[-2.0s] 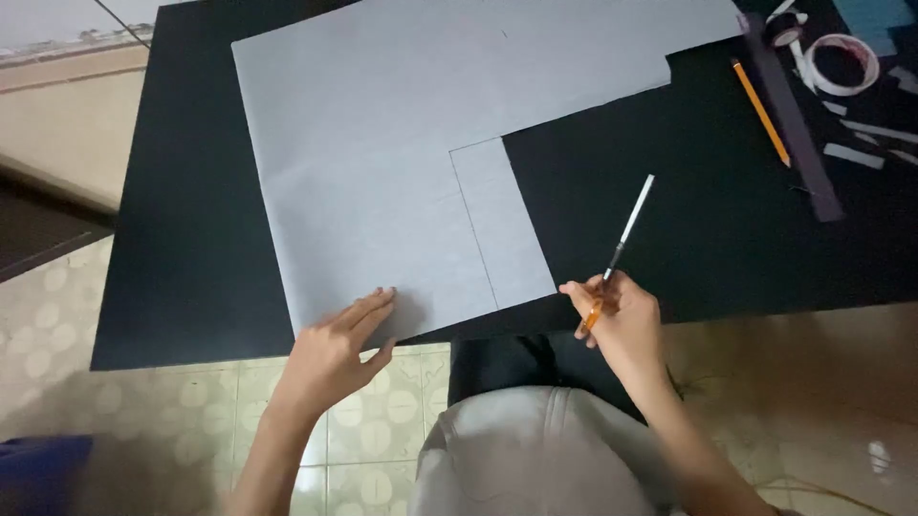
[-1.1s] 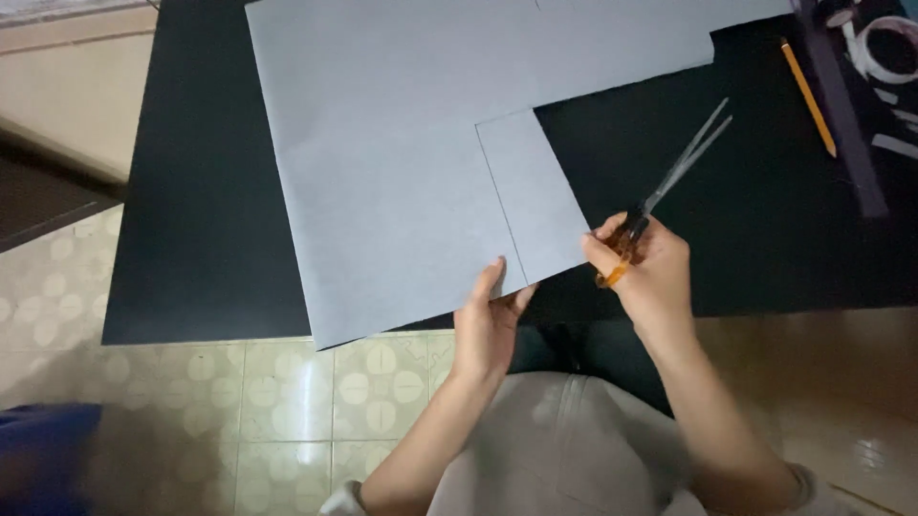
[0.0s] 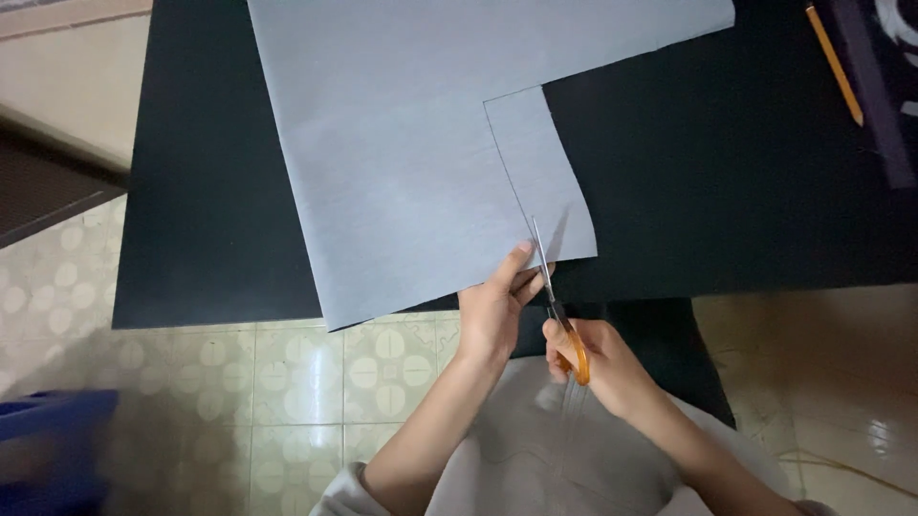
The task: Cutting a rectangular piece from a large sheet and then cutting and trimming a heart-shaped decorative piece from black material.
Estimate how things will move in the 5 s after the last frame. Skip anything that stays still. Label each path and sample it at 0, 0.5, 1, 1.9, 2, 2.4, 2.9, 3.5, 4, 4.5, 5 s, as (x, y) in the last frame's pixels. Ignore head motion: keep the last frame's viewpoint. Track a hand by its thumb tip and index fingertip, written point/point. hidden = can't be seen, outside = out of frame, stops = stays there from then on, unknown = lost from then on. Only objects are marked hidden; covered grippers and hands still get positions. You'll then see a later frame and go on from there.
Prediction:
orange-handled scissors: (558, 310) (556, 307) (556, 309) (554, 310) (554, 310) (555, 310) (552, 310) (550, 286) (548, 277) stops
left hand: (532, 246)/(529, 250) (530, 243)/(530, 255) (532, 241)/(532, 255) (526, 249)/(515, 244) (525, 249)/(517, 241) (525, 248)/(515, 236) (525, 247)/(521, 239) (532, 238)/(526, 255) (538, 246)/(523, 251) (537, 249)/(513, 250) (537, 248)/(510, 243)
right hand: (543, 319)/(555, 374) (543, 318)/(548, 367) (540, 325)/(556, 378) (541, 334)/(567, 371) (542, 334)/(567, 371) (541, 339)/(576, 371) (539, 337)/(570, 370) (531, 303)/(556, 344) (527, 296)/(549, 333) stops

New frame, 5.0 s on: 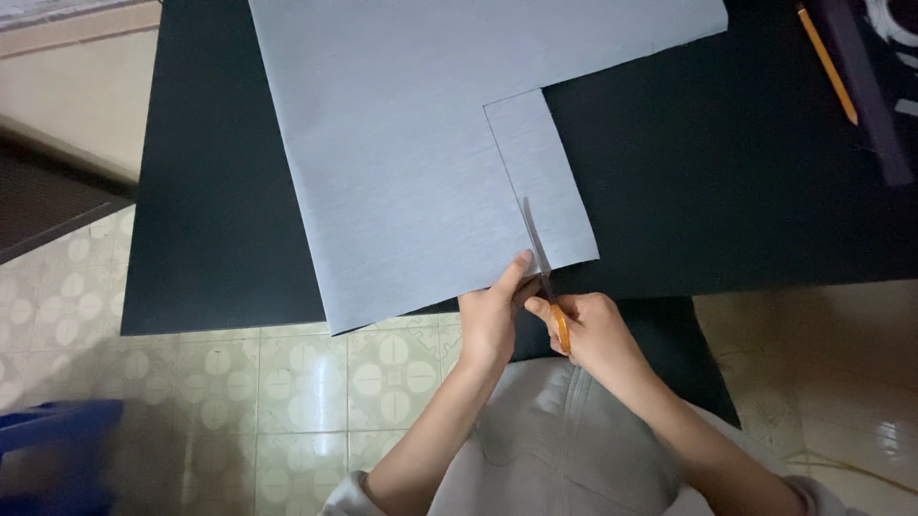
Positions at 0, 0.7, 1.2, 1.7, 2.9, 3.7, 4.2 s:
orange-handled scissors: (546, 281) (548, 284) (547, 284) (540, 264) (534, 250) stops
left hand: (536, 250)/(510, 246) (540, 244)/(515, 245) (536, 249)/(509, 245) (532, 252)/(510, 245) (526, 261)/(519, 264) (528, 257)/(521, 253) (494, 263)/(489, 287)
right hand: (530, 296)/(553, 334) (530, 305)/(552, 339) (535, 301)/(550, 338) (531, 274)/(542, 318) (536, 255)/(537, 294) (518, 258)/(542, 301) (531, 255)/(534, 294)

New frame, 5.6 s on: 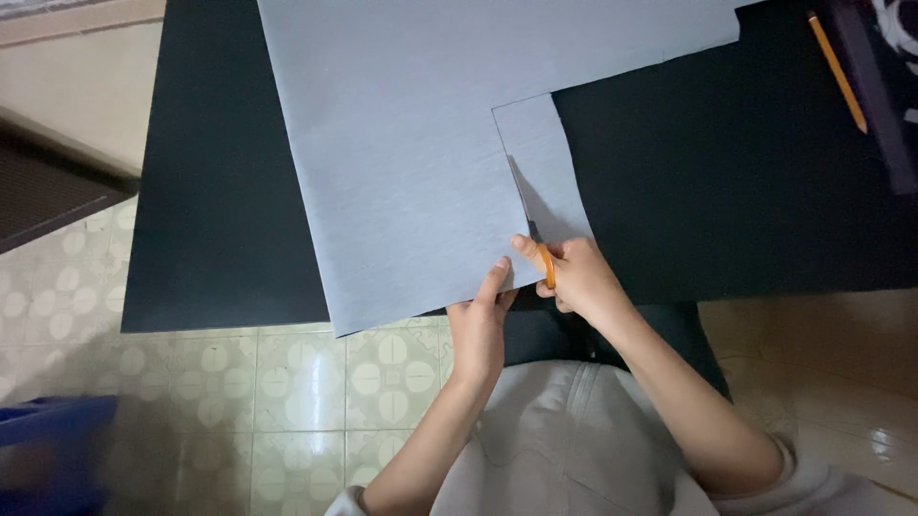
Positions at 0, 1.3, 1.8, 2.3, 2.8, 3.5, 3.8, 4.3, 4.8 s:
orange-handled scissors: (534, 231) (533, 219) (525, 199) (526, 200) (525, 201) (526, 202) (525, 204) (519, 187) (518, 180)
left hand: (510, 252)/(481, 247) (513, 249)/(482, 248) (509, 259)/(494, 304) (504, 261)/(500, 278) (504, 262)/(493, 265) stops
right hand: (514, 230)/(529, 262) (520, 228)/(538, 265) (510, 206)/(537, 247) (510, 210)/(520, 248) (510, 214)/(525, 251) (504, 218)/(523, 249) (506, 216)/(522, 246) (500, 202)/(520, 238) (502, 192)/(528, 228)

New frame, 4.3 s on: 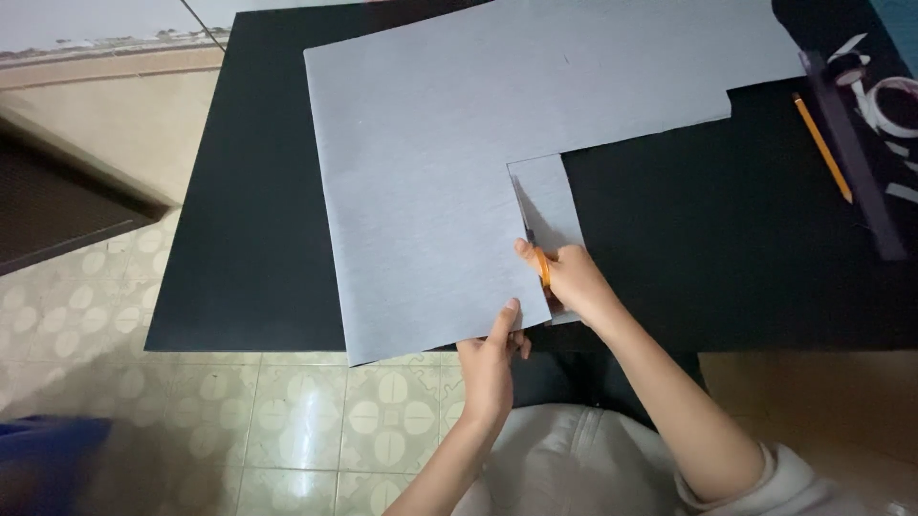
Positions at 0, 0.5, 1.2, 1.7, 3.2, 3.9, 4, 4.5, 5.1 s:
orange-handled scissors: (529, 235) (528, 229) (529, 231) (526, 221) (701, 294) (771, 255) (780, 232) (637, 188) (578, 193)
left hand: (516, 304)/(504, 308) (518, 302)/(505, 307) (516, 305)/(506, 309) (517, 302)/(503, 308) (509, 306)/(504, 312) (602, 224)/(585, 208) (560, 199)/(560, 183) (473, 191)/(484, 203) (505, 192)/(507, 208)
right hand: (512, 247)/(529, 282) (513, 239)/(536, 273) (512, 244)/(534, 276) (507, 229)/(530, 264) (707, 317)/(712, 359) (762, 290)/(797, 312) (776, 271)/(759, 252) (625, 206)/(627, 232) (561, 233)/(571, 230)

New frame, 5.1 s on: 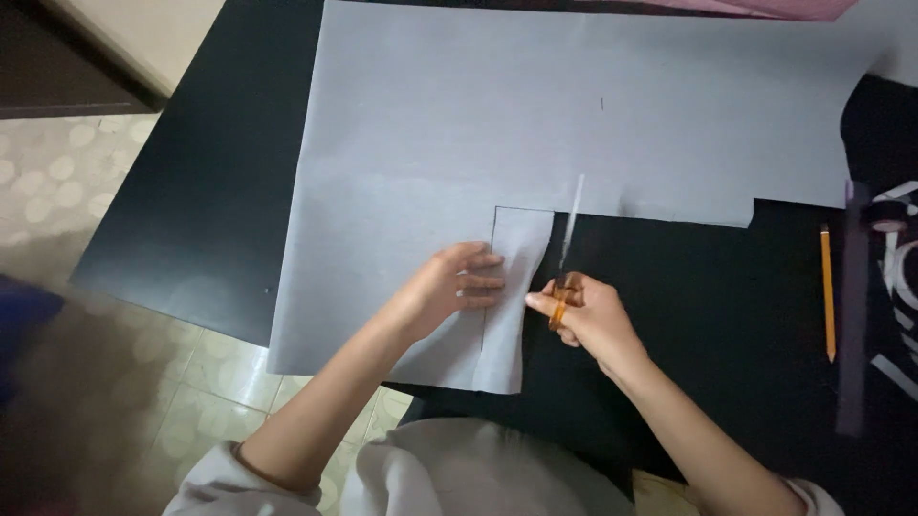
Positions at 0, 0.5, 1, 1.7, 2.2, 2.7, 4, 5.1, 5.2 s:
orange-handled scissors: (564, 264) (580, 250) (689, 274) (625, 222) (604, 206) (594, 205) stops
left hand: (484, 245)/(487, 251) (493, 247)/(521, 297) (541, 297)/(550, 290) (528, 300)/(545, 300) stops
right hand: (531, 300)/(544, 297) (541, 295)/(558, 280) (708, 295)/(694, 307) (643, 233)/(665, 250) (615, 218)/(640, 231) (603, 214)/(628, 229) (603, 228)/(633, 229) stops

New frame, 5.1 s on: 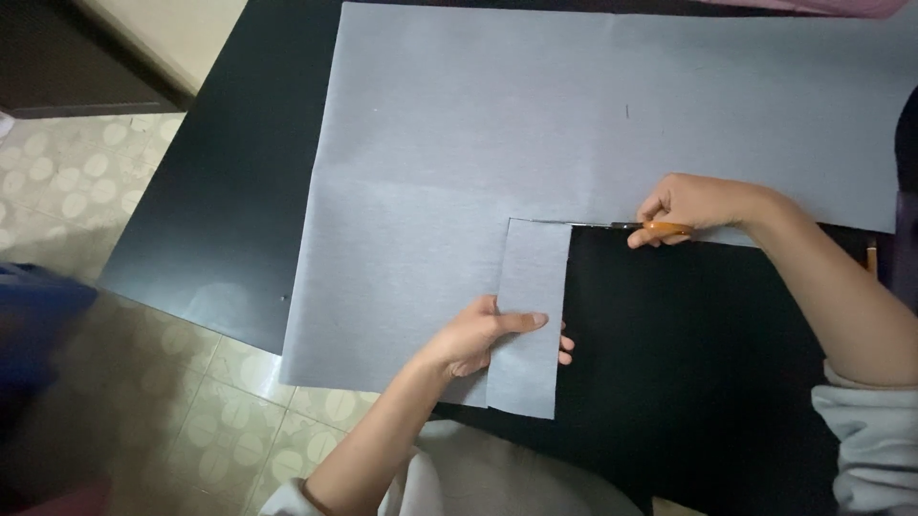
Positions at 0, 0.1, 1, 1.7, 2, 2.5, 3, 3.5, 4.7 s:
orange-handled scissors: (617, 225) (617, 225) (602, 222) (594, 223) (594, 222) (611, 234) (806, 268) (778, 332) (804, 365)
rectangular strip, gray with black reverse: (529, 314) (529, 314) (532, 314) (530, 315) (530, 315) (529, 319) (549, 341) (610, 383) (703, 255)
left hand: (544, 321)/(561, 318) (546, 321)/(561, 321) (556, 326)/(561, 320) (554, 327)/(556, 324) (555, 327)/(559, 322) (558, 326)/(561, 319) (553, 356)/(568, 300) (611, 407)/(639, 356) (658, 243)/(658, 235)
right hand: (627, 246)/(660, 247) (627, 247)/(660, 248) (612, 243)/(643, 245) (605, 242)/(637, 246) (604, 239)/(635, 244) (624, 257)/(656, 260) (817, 325)/(818, 295) (785, 360)/(792, 367) (742, 269)/(720, 221)

